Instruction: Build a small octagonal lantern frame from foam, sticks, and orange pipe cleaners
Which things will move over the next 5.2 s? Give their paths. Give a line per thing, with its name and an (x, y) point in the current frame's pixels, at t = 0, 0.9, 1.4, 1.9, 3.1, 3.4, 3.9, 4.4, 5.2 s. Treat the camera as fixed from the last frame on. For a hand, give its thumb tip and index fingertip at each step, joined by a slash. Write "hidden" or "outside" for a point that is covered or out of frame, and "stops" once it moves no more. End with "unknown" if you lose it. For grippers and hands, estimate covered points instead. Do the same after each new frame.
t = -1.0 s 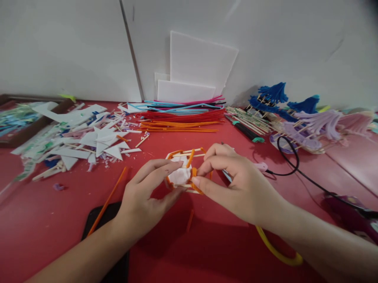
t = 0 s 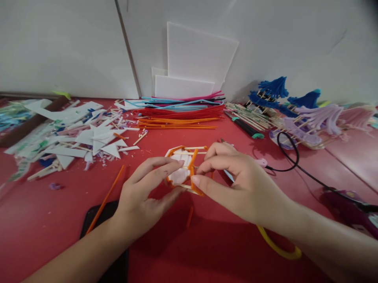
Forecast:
octagonal lantern frame: (187, 168) (189, 170) (189, 171) (190, 171) (188, 171) (193, 170) (199, 184) (194, 178) (191, 167)
pink hot glue gun: (260, 163) (260, 163) (260, 163) (260, 163) (260, 163) (260, 163) (260, 163) (260, 163) (237, 159)
left hand: (179, 181)/(182, 167) (179, 182)/(185, 168) (180, 182)/(185, 169) (181, 183)/(187, 171) (181, 186)/(183, 167) (176, 187)/(172, 165) (187, 199)/(183, 170) (182, 188)/(183, 170) (171, 183)/(170, 163)
right hand: (196, 176)/(197, 182) (197, 177)/(198, 183) (197, 177)/(199, 185) (197, 176)/(198, 186) (207, 177)/(195, 181) (214, 149)/(210, 143) (209, 156)/(197, 162) (242, 140)/(225, 120) (257, 166)/(243, 159)

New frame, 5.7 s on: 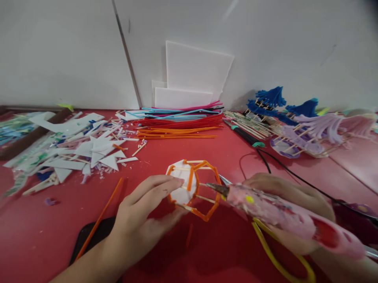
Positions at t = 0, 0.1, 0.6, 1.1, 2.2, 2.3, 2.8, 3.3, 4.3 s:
octagonal lantern frame: (193, 188) (192, 188) (192, 189) (192, 191) (193, 189) (193, 189) (185, 176) (182, 175) (183, 178)
pink hot glue gun: (281, 215) (272, 215) (260, 214) (259, 214) (265, 222) (265, 222) (251, 162) (244, 172) (244, 172)
short orange pipe cleaner piece: (189, 236) (189, 236) (189, 236) (189, 236) (189, 236) (189, 236) (189, 236) (189, 236) (195, 187)
left hand: (181, 202)/(183, 185) (182, 203)/(183, 187) (181, 204)/(184, 189) (181, 204)/(183, 189) (176, 200)/(178, 181) (177, 200)/(178, 181) (174, 191)/(171, 172) (172, 188)/(168, 167) (177, 193)/(174, 175)
right hand: (255, 209)/(246, 197) (252, 212)/(244, 200) (246, 214)/(238, 203) (249, 212)/(241, 205) (255, 218)/(249, 215) (255, 216)/(249, 213) (255, 174)/(247, 158) (218, 235)/(210, 233) (196, 190)/(194, 190)

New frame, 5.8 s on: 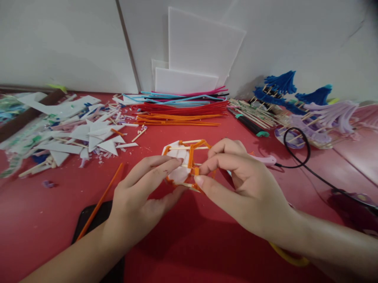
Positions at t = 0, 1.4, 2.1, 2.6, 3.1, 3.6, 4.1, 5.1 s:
left hand: (180, 181)/(182, 165) (182, 184)/(188, 170) (180, 187)/(188, 171) (183, 185)/(188, 171) (183, 185)/(186, 170) (183, 186)/(188, 172) (181, 183)/(184, 165) (189, 203)/(163, 139)
right hand: (201, 176)/(200, 180) (204, 178)/(205, 184) (207, 182)/(209, 189) (205, 180)/(209, 189) (204, 178)/(206, 185) (203, 179)/(205, 187) (201, 175)/(201, 180) (208, 174)/(204, 149)

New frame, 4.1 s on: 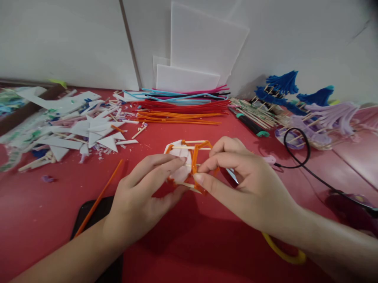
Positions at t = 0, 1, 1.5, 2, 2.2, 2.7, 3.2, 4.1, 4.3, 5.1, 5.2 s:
long orange pipe cleaner: (99, 198) (99, 198) (85, 218) (68, 240) (104, 185) hidden (130, 194) (174, 155) (174, 152) (170, 153) (170, 153)
left hand: (181, 180)/(184, 163) (188, 200)/(164, 135) (145, 157)/(123, 104) (110, 181)/(100, 193) (105, 181)/(98, 197) (153, 125)/(157, 124) (208, 191)/(213, 188) (163, 162)/(162, 162) (164, 162)/(166, 163) (160, 163)/(165, 163) (160, 162)/(167, 162)
right hand: (201, 172)/(201, 177) (208, 172)/(204, 147) (203, 168)/(203, 155) (256, 156)/(240, 145) (264, 160)/(246, 151) (282, 157)/(262, 145) (255, 186)/(245, 191) (222, 143)/(216, 149) (216, 150)/(212, 154) (210, 152)/(207, 157) (210, 152)/(207, 157)

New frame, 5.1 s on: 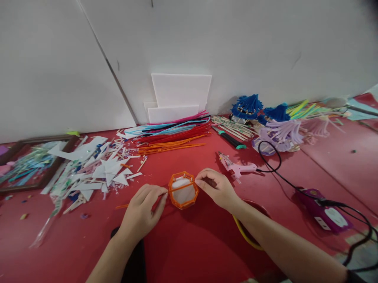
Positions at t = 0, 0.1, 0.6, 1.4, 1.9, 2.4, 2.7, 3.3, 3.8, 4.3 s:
octagonal lantern frame: (183, 190) (183, 190) (183, 190) (185, 191) (185, 193) (179, 178) stops
long orange pipe cleaner: (168, 191) (169, 191) (169, 192) (160, 239) stops
left hand: (164, 195)/(167, 194) (164, 194)/(168, 194) (165, 197)/(169, 196) (168, 191)/(176, 182) (172, 192)/(175, 194) (174, 190)/(175, 190) (172, 191)/(175, 190) (173, 192)/(177, 193) stops
right hand: (197, 180)/(196, 183) (197, 180)/(196, 183) (200, 178)/(200, 183) (200, 194)/(198, 189) (184, 190)/(183, 193) (179, 190)/(178, 188) (182, 187)/(181, 191) (183, 188)/(183, 191) (182, 189)/(181, 193) (182, 192)/(179, 183)

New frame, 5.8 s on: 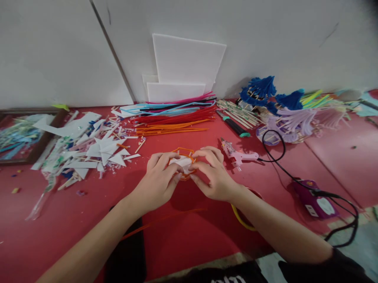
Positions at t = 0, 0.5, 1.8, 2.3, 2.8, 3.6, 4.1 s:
long orange pipe cleaner: (161, 220) (161, 220) (161, 220) (161, 220) (161, 220) (179, 215) (174, 204)
left hand: (177, 174)/(183, 172) (179, 173)/(182, 174) (165, 183)/(174, 175) (164, 183)/(174, 174) (148, 175)/(149, 179) (172, 211)/(174, 213) (167, 203)/(167, 207)
right hand: (193, 174)/(190, 170) (193, 174)/(191, 173) (194, 177)/(187, 178) (192, 178)/(188, 178) (211, 163)/(208, 160) (192, 165)/(193, 168) (198, 198)/(194, 192)

